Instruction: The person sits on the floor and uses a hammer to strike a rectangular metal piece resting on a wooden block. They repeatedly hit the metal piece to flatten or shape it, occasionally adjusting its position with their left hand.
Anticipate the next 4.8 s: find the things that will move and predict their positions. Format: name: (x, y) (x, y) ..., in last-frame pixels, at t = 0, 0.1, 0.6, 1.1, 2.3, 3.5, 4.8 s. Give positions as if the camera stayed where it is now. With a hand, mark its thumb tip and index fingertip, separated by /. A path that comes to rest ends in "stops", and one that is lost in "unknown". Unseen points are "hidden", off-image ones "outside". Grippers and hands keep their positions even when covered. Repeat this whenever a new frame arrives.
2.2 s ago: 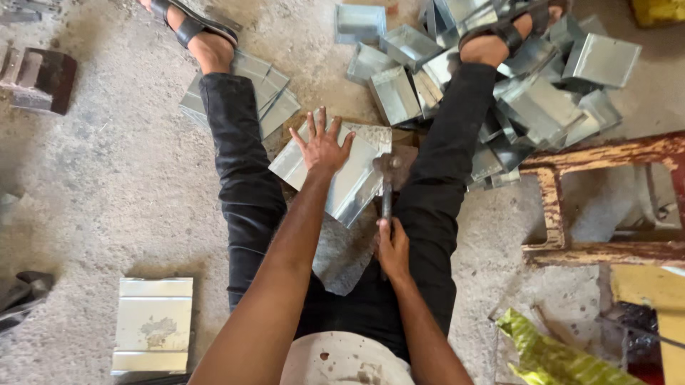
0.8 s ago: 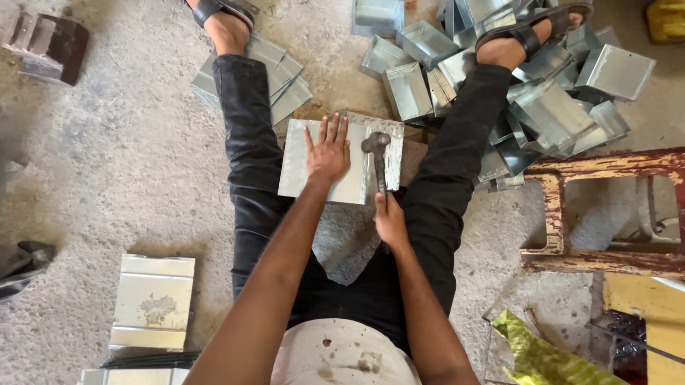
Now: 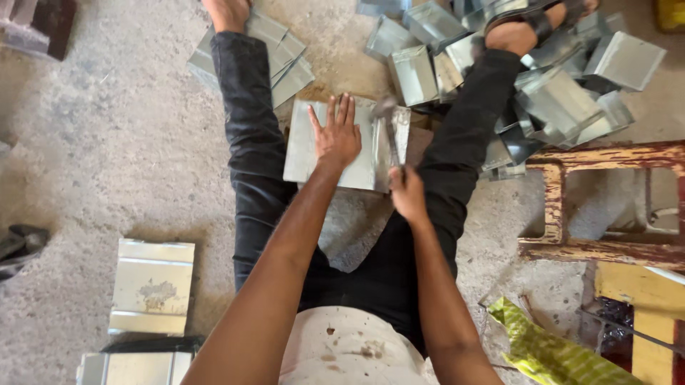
ball-peen hammer: (393, 144) (431, 120) (412, 148) (600, 217) (566, 131) (552, 140) (570, 162)
ridged metal sheet: (337, 144) (339, 148) (339, 147) (340, 143) (343, 142) (344, 140) (348, 130)
left hand: (355, 127)/(349, 100) (357, 127)/(351, 98) (356, 127)/(350, 100) (356, 130)/(349, 107) (357, 133)/(352, 108) (357, 134)/(352, 119) (352, 135)/(356, 106)
right hand: (404, 163)/(399, 168) (430, 154)/(421, 165) (407, 162)/(413, 164) (541, 215)/(525, 184) (525, 172)/(498, 163) (529, 178)/(506, 163) (526, 203)/(522, 175)

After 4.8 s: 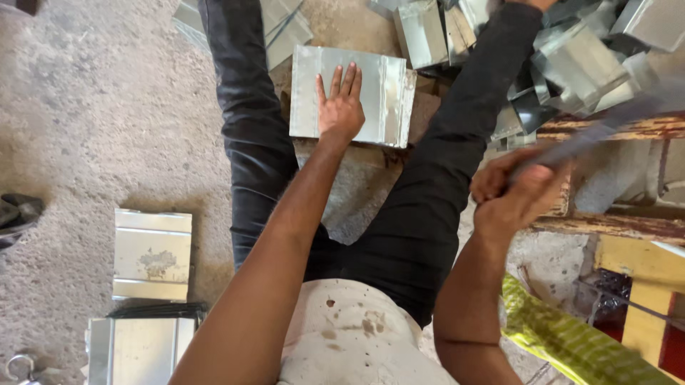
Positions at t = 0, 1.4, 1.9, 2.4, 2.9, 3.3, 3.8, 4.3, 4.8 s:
ball-peen hammer: (594, 136) (594, 207) (611, 183) (491, 105) (413, 138) (596, 237) (596, 212) (476, 129) (417, 149)
right hand: (541, 182)/(538, 149) (501, 193)/(506, 177) (554, 205)/(555, 172) (476, 169)/(467, 168) (412, 178)/(408, 180) (494, 229)/(484, 207) (531, 232)/(517, 209) (457, 201)/(445, 197) (415, 195)/(408, 196)

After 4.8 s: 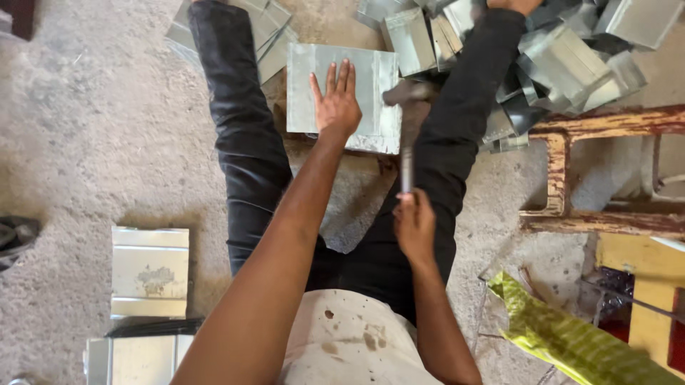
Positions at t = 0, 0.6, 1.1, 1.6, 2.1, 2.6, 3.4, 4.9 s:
ball-peen hammer: (408, 144) (395, 146) (387, 162) (516, 169) (495, 80) (397, 108) (383, 112) (386, 116)
ridged metal sheet: (341, 90) (336, 85) (338, 86) (341, 100) (340, 101) (334, 89) (289, 103) (102, 79)
left hand: (348, 97)/(351, 63) (339, 95)/(344, 57) (341, 95)/(345, 60) (342, 110)/(347, 75) (343, 110)/(346, 77) (340, 102)/(343, 70) (222, 128)/(223, 125) (168, 235)/(158, 218)
right hand: (408, 190)/(402, 192) (398, 196)/(393, 199) (395, 202)/(393, 206) (443, 192)/(432, 183) (447, 149)/(429, 146) (399, 148)/(391, 164) (376, 156)/(379, 162) (373, 156)/(380, 165)

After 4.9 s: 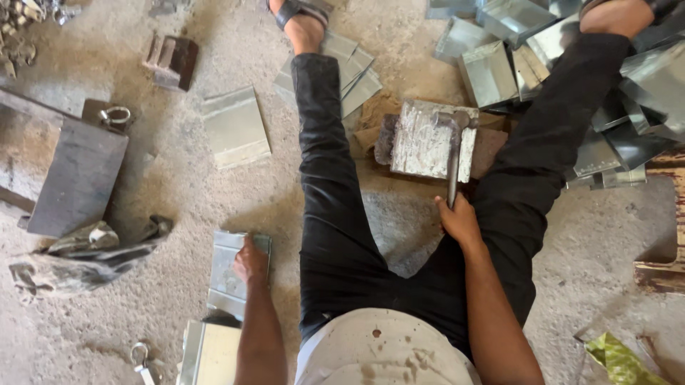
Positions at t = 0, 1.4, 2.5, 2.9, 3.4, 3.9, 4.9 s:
ball-peen hammer: (454, 158) (475, 163) (439, 184) (435, 183) (437, 183) (608, 253) (451, 178)
ridged metal sheet: (239, 274) (412, 117) (393, 102) (395, 99) (397, 94) (395, 85) (399, 94)
left hand: (256, 249)/(251, 234) (362, 108)/(349, 108) (379, 105)/(362, 110) (378, 103)/(362, 107) (388, 101)/(363, 104) (398, 96)/(376, 97) (397, 101)/(375, 101)
right hand: (437, 197)/(446, 207) (451, 188)/(461, 181) (428, 196)/(427, 199) (426, 193)/(427, 197) (436, 191)/(429, 206) (556, 258)/(537, 202) (442, 196)/(442, 195)

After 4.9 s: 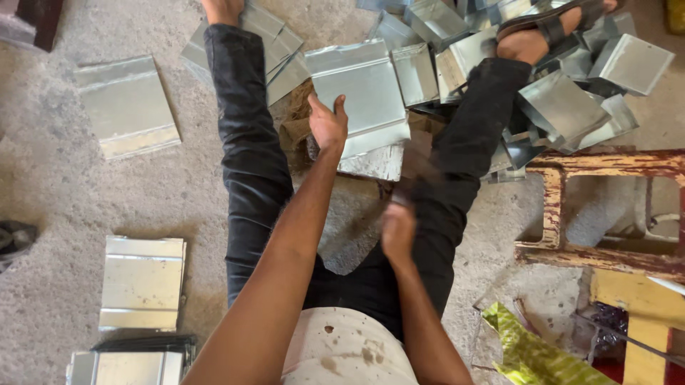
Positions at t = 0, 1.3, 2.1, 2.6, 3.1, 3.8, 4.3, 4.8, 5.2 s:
ball-peen hammer: (407, 190) (414, 190) (420, 177) (440, 188) (595, 310) (614, 266) (502, 181) (448, 167) (465, 160)
right hand: (400, 210)/(396, 206) (419, 214)/(408, 216) (422, 204)/(409, 213) (433, 212)/(432, 210) (524, 285)/(505, 250) (520, 256)/(508, 230) (465, 222)/(448, 219) (437, 201)/(425, 209) (458, 206)/(440, 209)

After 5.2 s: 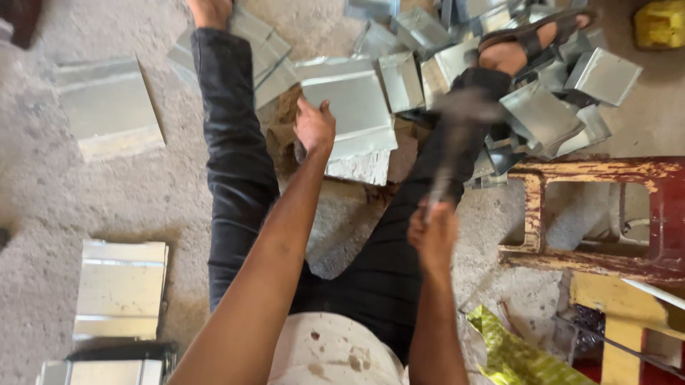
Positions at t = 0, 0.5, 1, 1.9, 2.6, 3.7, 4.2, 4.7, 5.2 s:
ball-peen hammer: (449, 160) (390, 173) (464, 197) (408, 171) (412, 168) (399, 189) (560, 267) (504, 174) (374, 176)
right hand: (443, 204)/(425, 208) (396, 205)/(389, 214) (434, 221)/(425, 219) (409, 207)/(401, 212) (413, 212)/(405, 215) (392, 218)/(389, 215) (485, 255)/(474, 227) (478, 223)/(459, 217) (387, 213)/(379, 219)

